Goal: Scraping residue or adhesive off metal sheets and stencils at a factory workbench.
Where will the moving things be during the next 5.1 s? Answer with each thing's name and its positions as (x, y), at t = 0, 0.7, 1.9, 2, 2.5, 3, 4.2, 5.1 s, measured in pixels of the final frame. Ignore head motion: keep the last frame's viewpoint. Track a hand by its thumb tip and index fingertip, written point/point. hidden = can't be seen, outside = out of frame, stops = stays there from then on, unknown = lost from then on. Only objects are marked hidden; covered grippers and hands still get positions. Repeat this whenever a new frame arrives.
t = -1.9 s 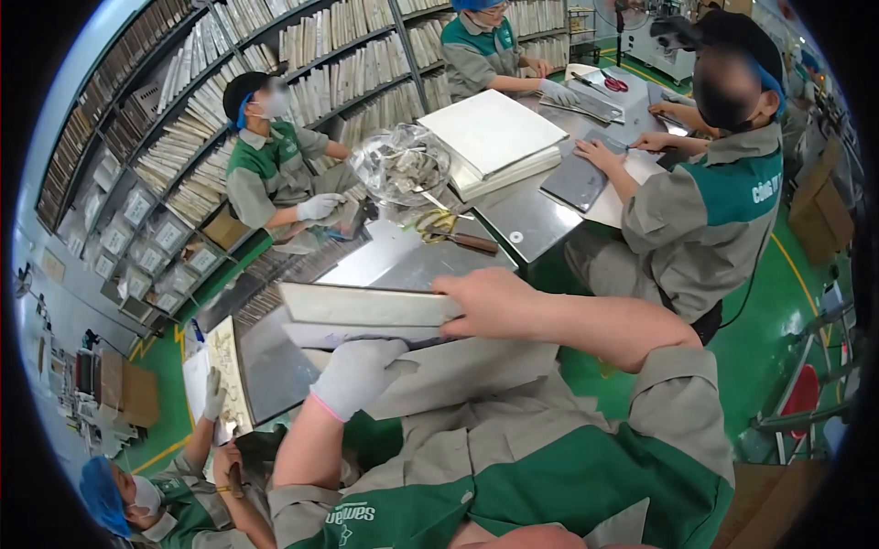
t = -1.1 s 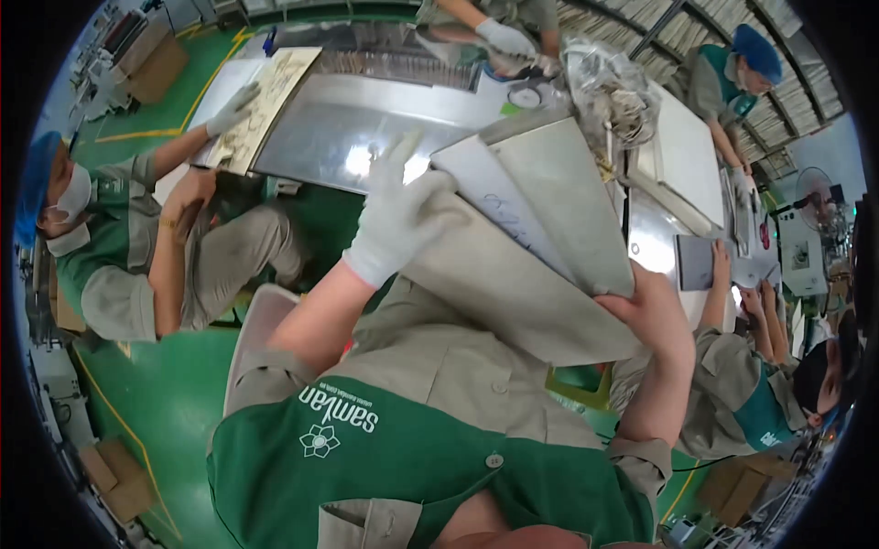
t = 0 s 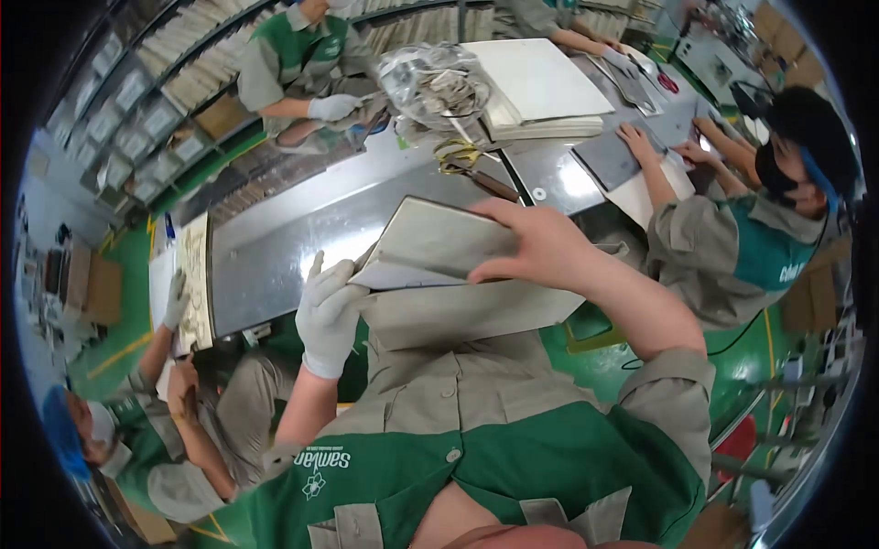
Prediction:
grey board with handwritten paper label: (437, 247) (444, 257) (453, 235) (452, 236) (477, 206) (497, 196) (385, 198) (395, 250)
left hand: (365, 300)/(359, 289) (373, 302)/(370, 294) (413, 263)/(393, 241) (409, 259)/(369, 218) (410, 227)/(403, 210) (431, 223)/(432, 208) (389, 301)/(398, 294) (391, 291)/(397, 283)
right hand: (473, 276)/(471, 214) (476, 264)/(483, 235) (487, 239)/(488, 212) (489, 240)/(492, 210) (543, 224)/(545, 189) (554, 236)/(571, 183) (382, 200)/(407, 151) (392, 256)/(392, 211)

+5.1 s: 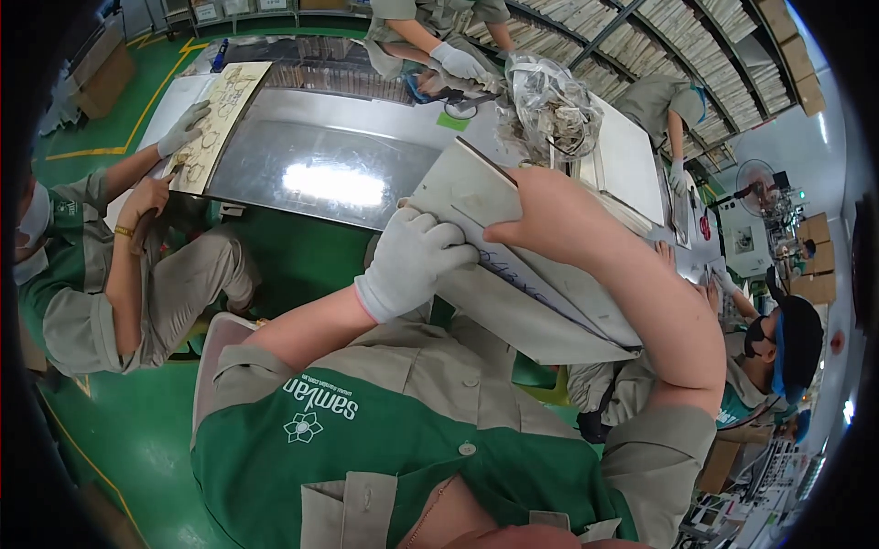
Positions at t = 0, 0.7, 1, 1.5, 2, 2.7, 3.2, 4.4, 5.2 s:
large white paper sleeve: (519, 316) (597, 234) (563, 304) (593, 299) (722, 236) (708, 225) (708, 224) (739, 165) (739, 165)
large white paper sleeve: (629, 162) (629, 162) (629, 162) (629, 162) (629, 162) (629, 162) (629, 162) (632, 162) (657, 185)
left hand: (455, 263)/(465, 260) (439, 244)/(454, 228) (395, 253)/(406, 236) (356, 178)/(368, 155) (429, 182)/(418, 153) (465, 231)/(455, 196) stops
right hand: (494, 238)/(508, 200) (525, 314)/(536, 265) (520, 316)/(530, 308) (547, 357)/(574, 312) (630, 285)/(616, 270) (674, 209)/(669, 204) (678, 210)/(673, 203) (606, 191)/(606, 201) (661, 210)/(661, 213)

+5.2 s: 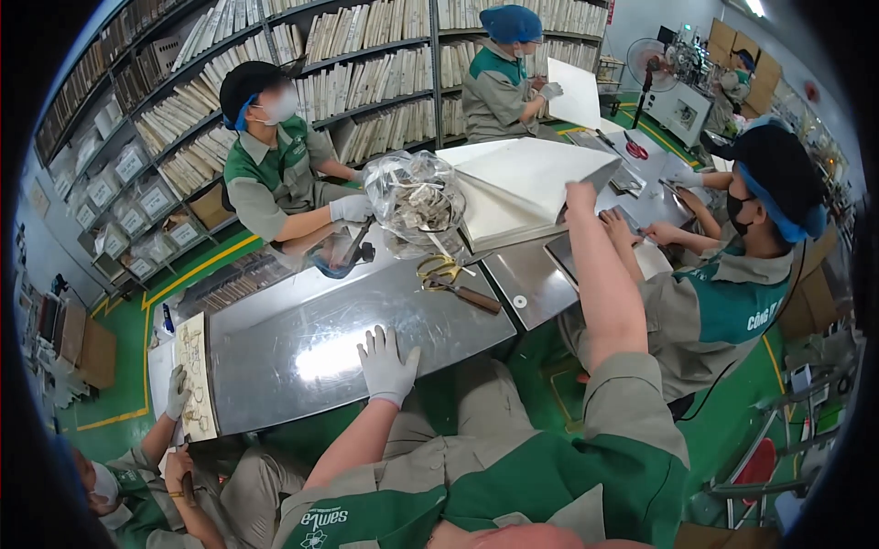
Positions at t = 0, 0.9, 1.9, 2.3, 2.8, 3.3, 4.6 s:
large white paper sleeve: (529, 176) (434, 247) (145, 417) (178, 471) (222, 453) (284, 512) hidden
shiny foil cover marked PET: hidden hidden (403, 359) (405, 347) (394, 352) (399, 329) (399, 360)
right hand: (559, 184)/(562, 186) (560, 385)/(554, 387) (495, 343)/(488, 339) (474, 351)/(469, 346) (453, 402)/(445, 359) (472, 339)/(464, 319) (470, 367)/(451, 372)

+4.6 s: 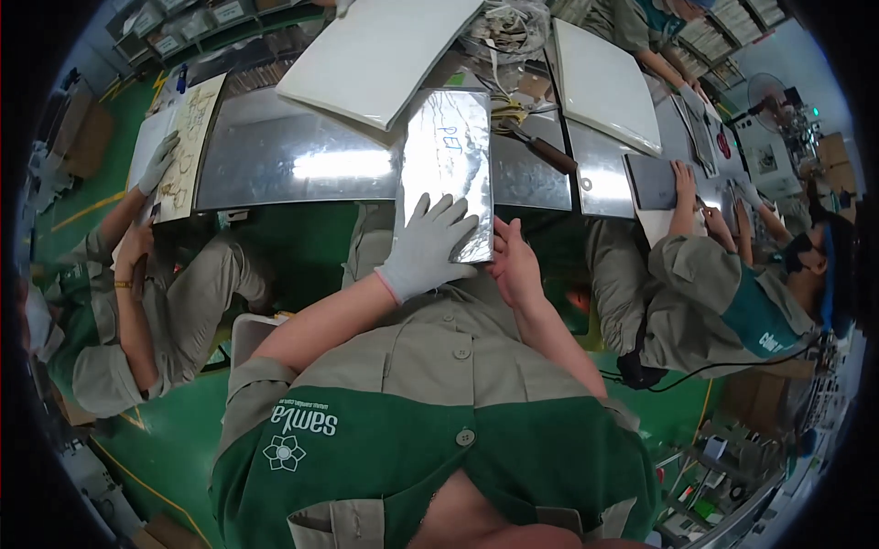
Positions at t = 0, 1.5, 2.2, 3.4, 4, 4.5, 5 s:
shiny foil cover marked PET: (446, 172) (353, 167) (286, 248) hidden hidden hidden hidden
gold-handled scissors: (505, 117) (505, 117) (505, 117) (505, 117) (505, 117) (522, 136) (604, 191)
left hand: (467, 268)/(473, 220) (278, 214)/(295, 194) (210, 314)/(207, 313) (383, 248)/(381, 236) (370, 271)/(367, 262) (358, 271)/(355, 260) (364, 258)/(362, 248)
right hand: (515, 220)/(487, 216) (490, 236)/(480, 232) (529, 223)/(519, 224) (478, 228)/(482, 222) (524, 141)/(531, 137) (516, 153)/(533, 150) (597, 208)/(604, 207)

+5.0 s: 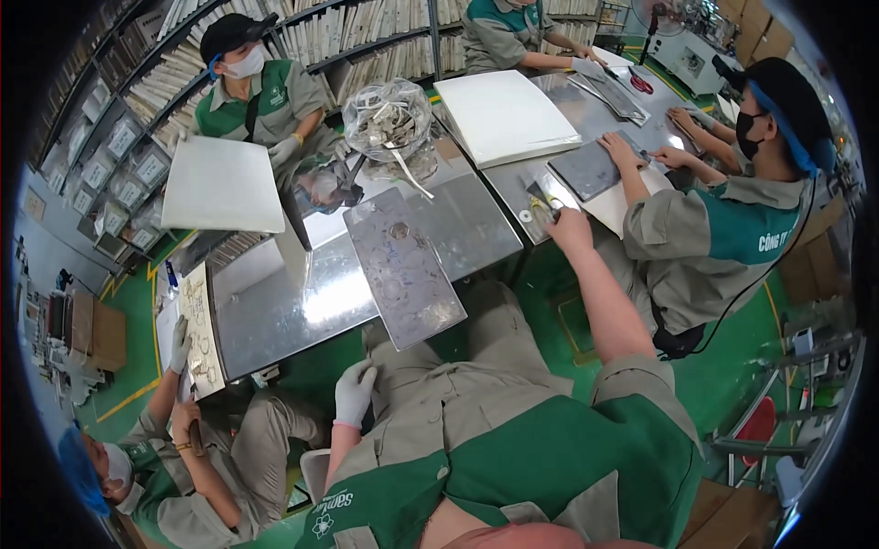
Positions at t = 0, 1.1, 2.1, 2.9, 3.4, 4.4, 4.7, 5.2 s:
wooden-handled scraper: hidden (430, 142) (509, 259) (521, 273) (501, 272) (489, 249) (484, 243) (478, 249)
left hand: (373, 370)/(369, 362) (359, 277)/(343, 271) (365, 287)/(359, 274) (437, 317)/(433, 290) (474, 266)/(447, 227) (476, 258)/(439, 216) stops
right hand: (549, 225)/(556, 221) (420, 148)/(428, 147) (507, 274)/(508, 258) (521, 281)/(518, 264) (514, 286)/(506, 262) (502, 263)/(497, 256) (502, 257)/(489, 243) (501, 268)/(494, 259)

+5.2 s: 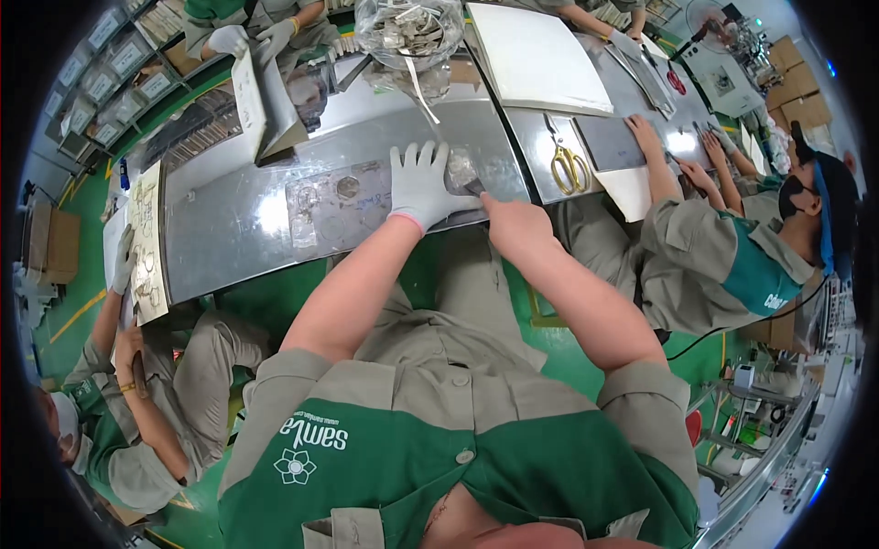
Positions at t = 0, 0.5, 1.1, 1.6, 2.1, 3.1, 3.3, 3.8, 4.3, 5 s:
wooden-handled scraper: (481, 194) (482, 192) (479, 189) (489, 190) (502, 159) (505, 177) stops
left hand: (474, 204)/(443, 145) (474, 200)/(441, 144) (473, 199)/(442, 145) (470, 186)/(445, 147) (379, 272)/(375, 267) (356, 417)/(363, 405) (349, 426)/(353, 424) (353, 442)/(356, 438) (308, 433)/(309, 428) (338, 343)/(332, 339)
right hand: (502, 222)/(495, 210) (504, 218)/(493, 202) (497, 214)/(489, 194) (496, 204)/(489, 189) (506, 176)/(513, 142) (553, 312)/(554, 312) (535, 308)/(536, 309) (525, 327)/(524, 329) (532, 348)/(528, 352) (487, 347)/(490, 352)

